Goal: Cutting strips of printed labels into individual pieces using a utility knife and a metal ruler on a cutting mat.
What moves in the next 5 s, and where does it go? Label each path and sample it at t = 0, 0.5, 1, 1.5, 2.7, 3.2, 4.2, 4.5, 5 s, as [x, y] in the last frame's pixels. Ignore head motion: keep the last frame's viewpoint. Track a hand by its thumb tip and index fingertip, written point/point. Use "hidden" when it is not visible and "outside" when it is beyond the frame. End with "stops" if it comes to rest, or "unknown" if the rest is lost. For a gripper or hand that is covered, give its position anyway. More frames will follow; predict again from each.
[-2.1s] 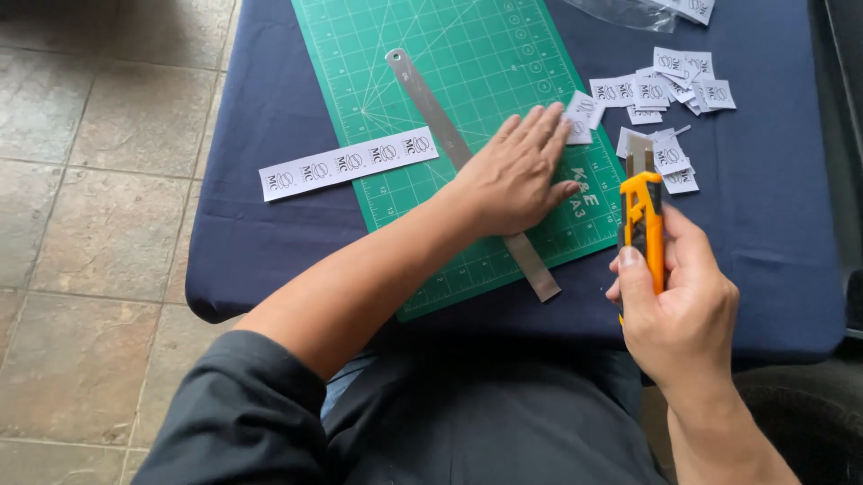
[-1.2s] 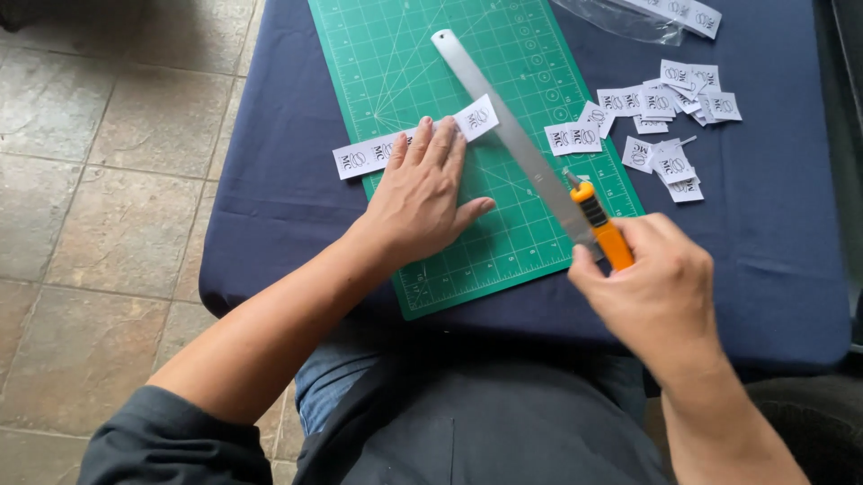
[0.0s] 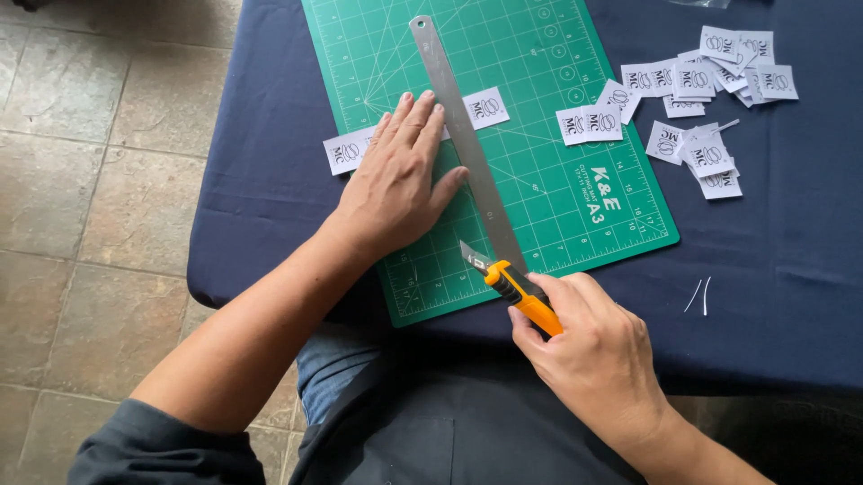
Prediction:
yellow utility knife: [523, 299] [520, 305] [518, 306] [519, 305] [529, 164] [496, 146] [534, 192] [518, 300] [494, 310]
metal ruler: [473, 158] [473, 154] [471, 154] [470, 153] [473, 167] [472, 164] [471, 167] [472, 162] [447, 167]
short strip of printed labels: [415, 131] [415, 127] [415, 127] [416, 126] [413, 129] [413, 127] [387, 134] [395, 133] [405, 132]
left hand: [465, 173]/[440, 107] [470, 176]/[447, 105] [468, 177]/[447, 107] [469, 177]/[446, 107] [475, 177]/[451, 106] [470, 178]/[449, 113] [463, 172]/[437, 95] [435, 196]/[403, 116] [445, 188]/[412, 114]
right hand: [525, 310]/[533, 279] [516, 312]/[525, 280] [515, 313]/[522, 279] [516, 313]/[522, 279] [529, 196]/[527, 121] [497, 169]/[481, 115] [542, 225]/[556, 191] [508, 316]/[523, 274] [494, 318]/[501, 284]

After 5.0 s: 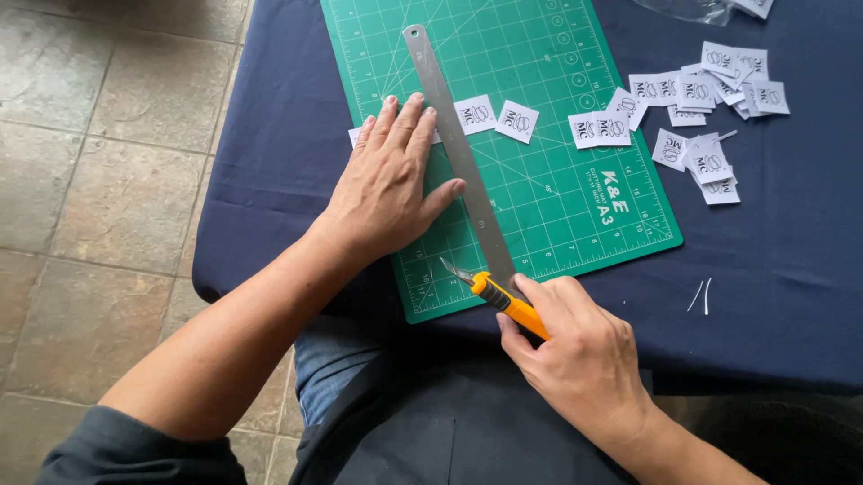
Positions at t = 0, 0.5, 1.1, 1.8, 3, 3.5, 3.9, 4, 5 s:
yellow utility knife: [511, 306] [508, 314] [508, 313] [499, 152] [489, 178] [521, 270] [491, 300] stops
metal ruler: [464, 164] [462, 165] [462, 164] [463, 172] [465, 170] [460, 170] [452, 174] stops
short strip of printed labels: [422, 129] [424, 129] [425, 127] [420, 130] [402, 134] [397, 138] [424, 134] stops
left hand: [463, 185]/[431, 111] [464, 185]/[438, 112] [465, 186]/[438, 111] [468, 186]/[437, 111] [471, 185]/[437, 109] [428, 197]/[398, 126] [453, 204]/[426, 127] [453, 205]/[427, 130] [453, 205]/[428, 134]
right hand: [510, 314]/[519, 281] [506, 323]/[515, 279] [508, 321]/[517, 277] [500, 173]/[492, 113] [505, 211]/[487, 150] [501, 300]/[525, 255] [486, 320]/[497, 279] stops

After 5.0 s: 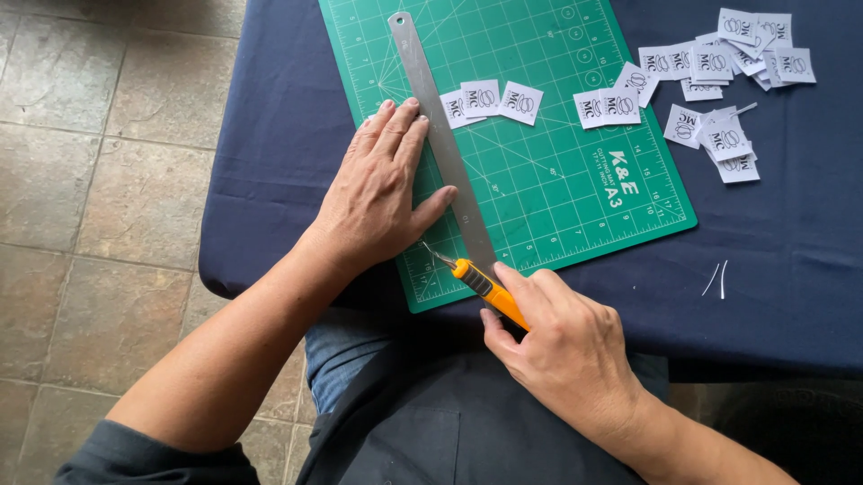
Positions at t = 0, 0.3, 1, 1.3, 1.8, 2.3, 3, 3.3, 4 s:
yellow utility knife: [492, 294] [491, 292] [469, 143] [464, 145] [472, 172] [508, 267] [460, 312] stops
metal ruler: [452, 160] [451, 160] [448, 166] [447, 166] [448, 164] [445, 168] [408, 172] stops
short strip of printed labels: [423, 120] [423, 119] [417, 124] [415, 125] [400, 125] stops
left hand: [454, 193]/[426, 119] [453, 192]/[425, 119] [456, 193]/[425, 116] [458, 192]/[426, 116] [457, 192]/[426, 116] [434, 177]/[404, 107] [417, 190]/[389, 122] stops
right hand: [492, 306]/[500, 265] [493, 307]/[500, 264] [479, 169]/[466, 105] [476, 173]/[461, 106] [487, 211]/[472, 143] [497, 296]/[517, 249] [455, 327]/[459, 279] stops

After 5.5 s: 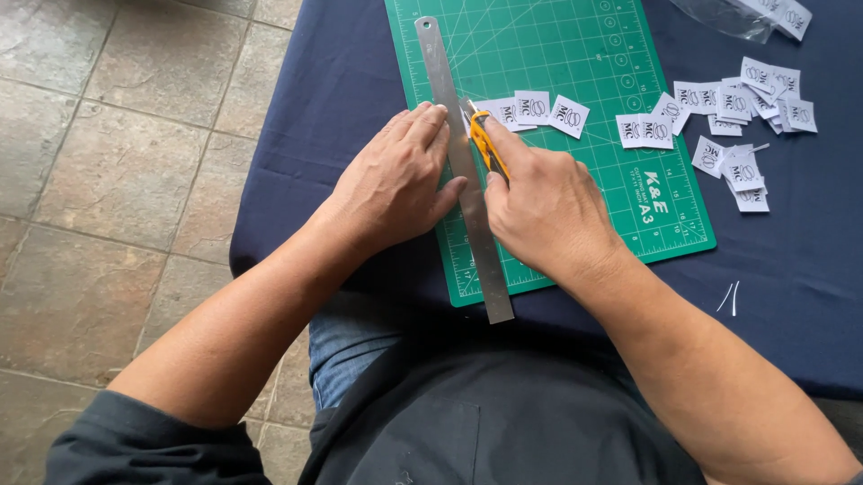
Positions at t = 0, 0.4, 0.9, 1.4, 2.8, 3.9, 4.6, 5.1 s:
yellow utility knife: [492, 154] [485, 159] [526, 186] [516, 275] [844, 330] [819, 304] [638, 253] [614, 264]
metal ruler: [464, 170] [463, 171] [463, 173] [470, 170] outside outside [587, 151] [580, 149]
short strip of printed labels: [461, 123] [445, 126] [444, 127] [443, 128] hidden hidden hidden hidden
long strip of printed labels: hidden hidden hidden hidden outside [634, 123] [496, 124] [493, 124]
left hand: [465, 187]/[448, 120] [466, 187]/[449, 121] [456, 179]/[447, 117] [401, 123]/[407, 102] [807, 38]/[799, 51] [516, 129]/[523, 132] [333, 146]/[357, 124] [508, 199]/[504, 120]
right hand: [499, 178]/[482, 115] [502, 187]/[486, 130] [531, 216]/[539, 151] [504, 311]/[521, 290] [791, 318]/[825, 306] [772, 292]/[788, 287] [602, 292]/[625, 242] [601, 289]/[620, 236]

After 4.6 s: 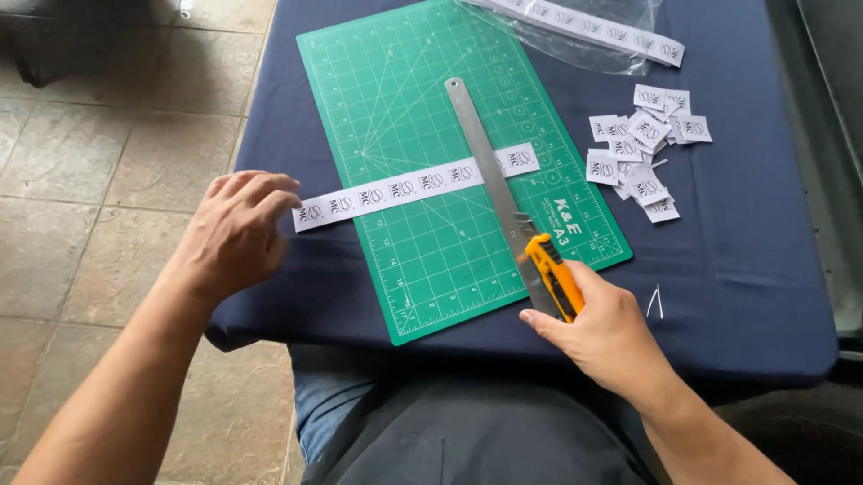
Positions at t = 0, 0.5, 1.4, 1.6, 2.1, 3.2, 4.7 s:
yellow utility knife: [556, 279] [535, 292] [526, 314] [527, 315] [525, 316] [524, 314] [506, 190]
metal ruler: [502, 195] [495, 195] [480, 197] [481, 197] [483, 198] [484, 197] [488, 205]
long strip of printed labels: [415, 186] [413, 187] [363, 200] [364, 199] [364, 199] [365, 199] [358, 202]
left hand: [277, 227]/[293, 206] [431, 249]/[419, 183] [481, 212]/[456, 149] [483, 215]/[457, 150] stops
right hand: [528, 319]/[546, 270] [527, 316]/[537, 266] [521, 331]/[529, 279] [528, 327]/[531, 281] [529, 328]/[533, 281] [530, 329]/[532, 280] [518, 205]/[499, 164]

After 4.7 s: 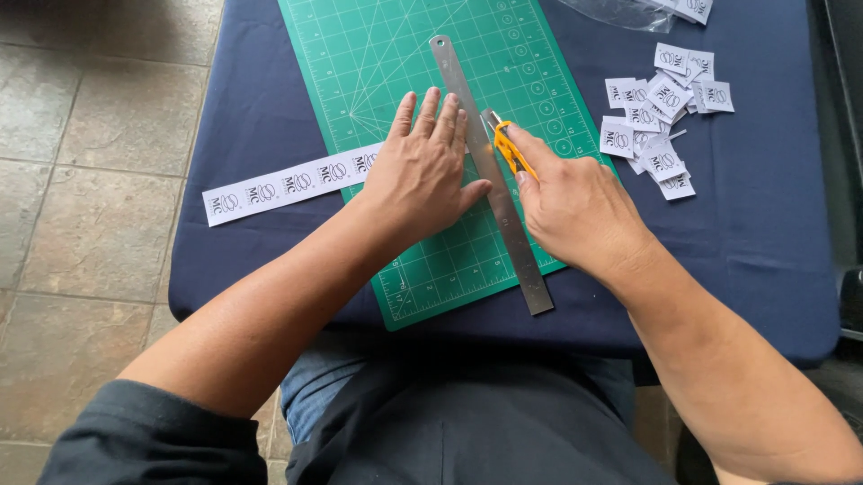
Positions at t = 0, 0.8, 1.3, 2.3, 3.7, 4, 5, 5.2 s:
yellow utility knife: [516, 159] [512, 170] [528, 186] [530, 293] [530, 294] [529, 292] [525, 164] [517, 157]
left hand: [493, 188]/[461, 116] [497, 188]/[468, 108] [498, 183]/[466, 106] [494, 207]/[468, 132] [494, 208]/[470, 126] [496, 209]/[470, 133] [495, 207]/[468, 129] [494, 208]/[464, 131]
right hand: [530, 177]/[508, 128] [529, 191]/[506, 142] [545, 212]/[523, 156] [527, 307]/[537, 263] [529, 305]/[536, 263] [531, 306]/[536, 262] [526, 188]/[518, 129] [523, 176]/[510, 121]

